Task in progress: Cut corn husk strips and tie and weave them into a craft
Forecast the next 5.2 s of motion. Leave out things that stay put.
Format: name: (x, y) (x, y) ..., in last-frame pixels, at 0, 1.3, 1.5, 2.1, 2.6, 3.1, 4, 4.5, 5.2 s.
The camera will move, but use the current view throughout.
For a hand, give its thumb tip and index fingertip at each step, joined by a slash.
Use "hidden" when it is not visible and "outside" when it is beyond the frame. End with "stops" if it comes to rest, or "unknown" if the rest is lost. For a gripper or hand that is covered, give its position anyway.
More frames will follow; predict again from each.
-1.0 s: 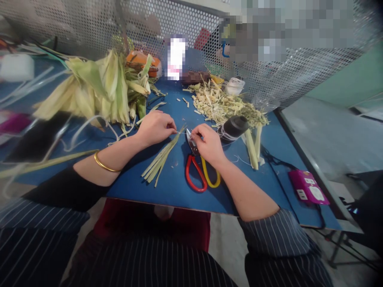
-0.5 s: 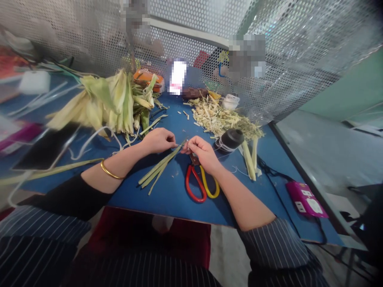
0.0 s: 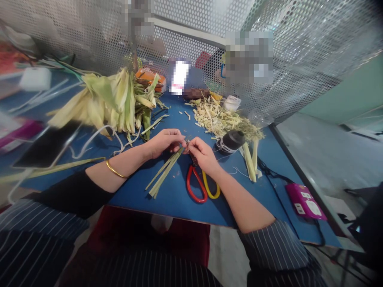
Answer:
left hand: (186, 139)/(181, 143) (185, 154)/(185, 153) (187, 151)/(185, 152) (188, 149)/(186, 148) (188, 146)/(186, 147) (187, 148)/(186, 146) (184, 149)/(186, 148) (184, 145)/(186, 145) (188, 144)/(189, 145)
right hand: (189, 146)/(189, 150) (189, 146)/(187, 148) (193, 145)/(189, 136) (191, 147)/(188, 148) (189, 148)/(189, 149) (186, 151)/(188, 153) (189, 153)/(186, 143) (192, 148)/(188, 141) (191, 146)/(190, 148)

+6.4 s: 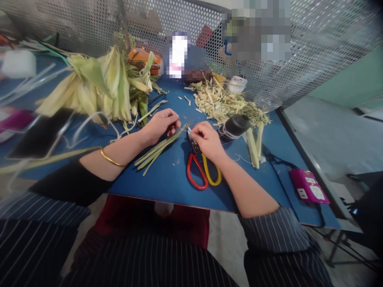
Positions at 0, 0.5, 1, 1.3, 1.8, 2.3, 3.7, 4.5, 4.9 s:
bundle of corn husk strips: (164, 145) (167, 158) (172, 157) (174, 154) (178, 153) (163, 146) hidden (152, 96) (158, 100)
red and yellow handled scissors: (200, 163) (200, 163) (200, 163) (200, 163) (200, 163) (200, 163) (197, 160) (203, 137) (199, 148)
left hand: (180, 117)/(177, 120) (184, 124)/(182, 126) (183, 129)/(183, 131) (184, 123)/(184, 127) (196, 135)/(193, 139) (188, 128)/(187, 128) unknown
right hand: (192, 135)/(194, 138) (188, 133)/(189, 137) (187, 135)/(188, 139) (185, 136)/(188, 140) (193, 129)/(193, 133) (196, 127)/(199, 120) (200, 163)/(202, 154) (205, 135)/(188, 130) (210, 134)/(181, 142)

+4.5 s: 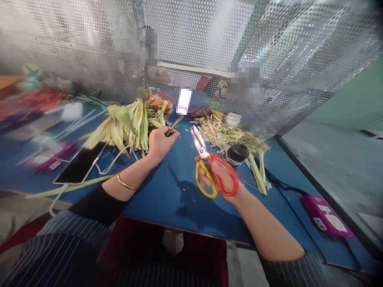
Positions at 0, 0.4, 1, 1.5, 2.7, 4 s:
bundle of corn husk strips: (168, 133) (173, 136) (177, 140) (165, 155) (174, 163) (193, 164)
red and yellow handled scissors: (209, 165) (209, 174) (212, 173) (204, 165) (197, 173) (197, 173)
left hand: (178, 133)/(178, 136) (179, 137)/(181, 138) (181, 142)/(182, 145) (184, 134)/(179, 137) (183, 139)/(187, 145) (183, 138)/(186, 141)
right hand: (211, 164)/(197, 159) (215, 163)/(192, 169) (212, 159)/(192, 169) (198, 169)/(203, 160) (214, 135)/(215, 123) (190, 155)/(193, 153)

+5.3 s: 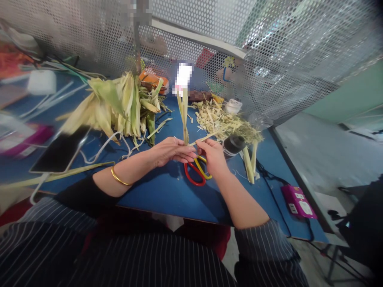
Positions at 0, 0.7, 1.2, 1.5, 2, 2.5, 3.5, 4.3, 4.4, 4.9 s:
bundle of corn husk strips: (185, 125) (184, 133) (182, 137) (190, 139) (190, 137) (178, 138) (188, 150) (193, 135) (194, 133) (185, 138)
left hand: (196, 149)/(196, 153) (191, 145)/(196, 153) (185, 144)/(189, 146) (189, 147)/(191, 150) (185, 144)/(188, 146) unknown
right hand: (197, 142)/(200, 148) (194, 142)/(197, 149) (188, 152)/(188, 150) (187, 147)/(190, 148) (190, 150)/(190, 150) (180, 160)/(176, 160) (196, 140)/(196, 143) (193, 133)/(190, 135) (190, 126)/(190, 132) (198, 141)/(196, 137)

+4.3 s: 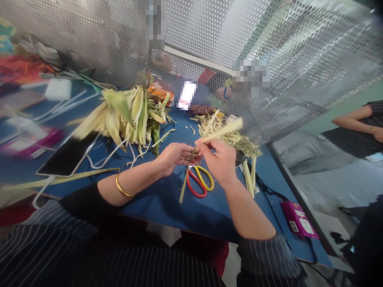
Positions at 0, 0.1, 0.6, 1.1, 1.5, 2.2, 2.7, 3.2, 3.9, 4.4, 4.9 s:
bundle of corn husk strips: (198, 147) (199, 145) (189, 149) (191, 151) (187, 152) (185, 152) (182, 147) (183, 151) (191, 165) (213, 149) (217, 150)
left hand: (194, 151)/(201, 154) (197, 157)/(203, 157) (195, 149)/(198, 151) (195, 150)/(199, 150) (190, 147)/(193, 147) (189, 146)/(193, 148) (198, 152)/(197, 152) (187, 144)/(190, 148) (194, 150)/(196, 152) (199, 155)/(201, 157) (198, 157)/(200, 157)
right hand: (198, 145)/(195, 147) (196, 139)/(195, 144) (202, 152)/(200, 149) (202, 153)/(199, 153) (192, 165)/(185, 161) (183, 175)/(179, 171) (176, 135)/(181, 136) (190, 170)/(186, 166) (191, 168)/(185, 164) (206, 152)/(204, 158) (204, 152)/(204, 160)

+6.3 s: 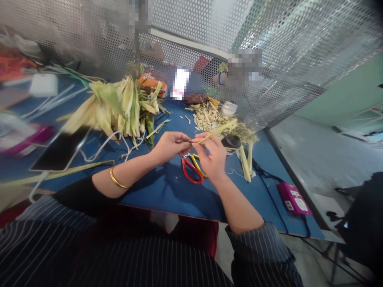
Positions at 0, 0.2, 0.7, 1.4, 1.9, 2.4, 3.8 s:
bundle of corn husk strips: (206, 138) (205, 137) (196, 142) (188, 135) (193, 135) (197, 143) (191, 146)
left hand: (193, 144)/(193, 144) (195, 147)/(196, 148) (194, 150)/(194, 146) (188, 133)/(188, 135) (187, 131)/(188, 131) (194, 141)/(192, 143) (192, 142)/(193, 144)
right hand: (195, 144)/(192, 143) (199, 141)/(198, 146) (195, 143)/(196, 147) (195, 148)/(194, 150) (205, 138)/(199, 133) (221, 136)/(211, 139) (200, 148)/(201, 156)

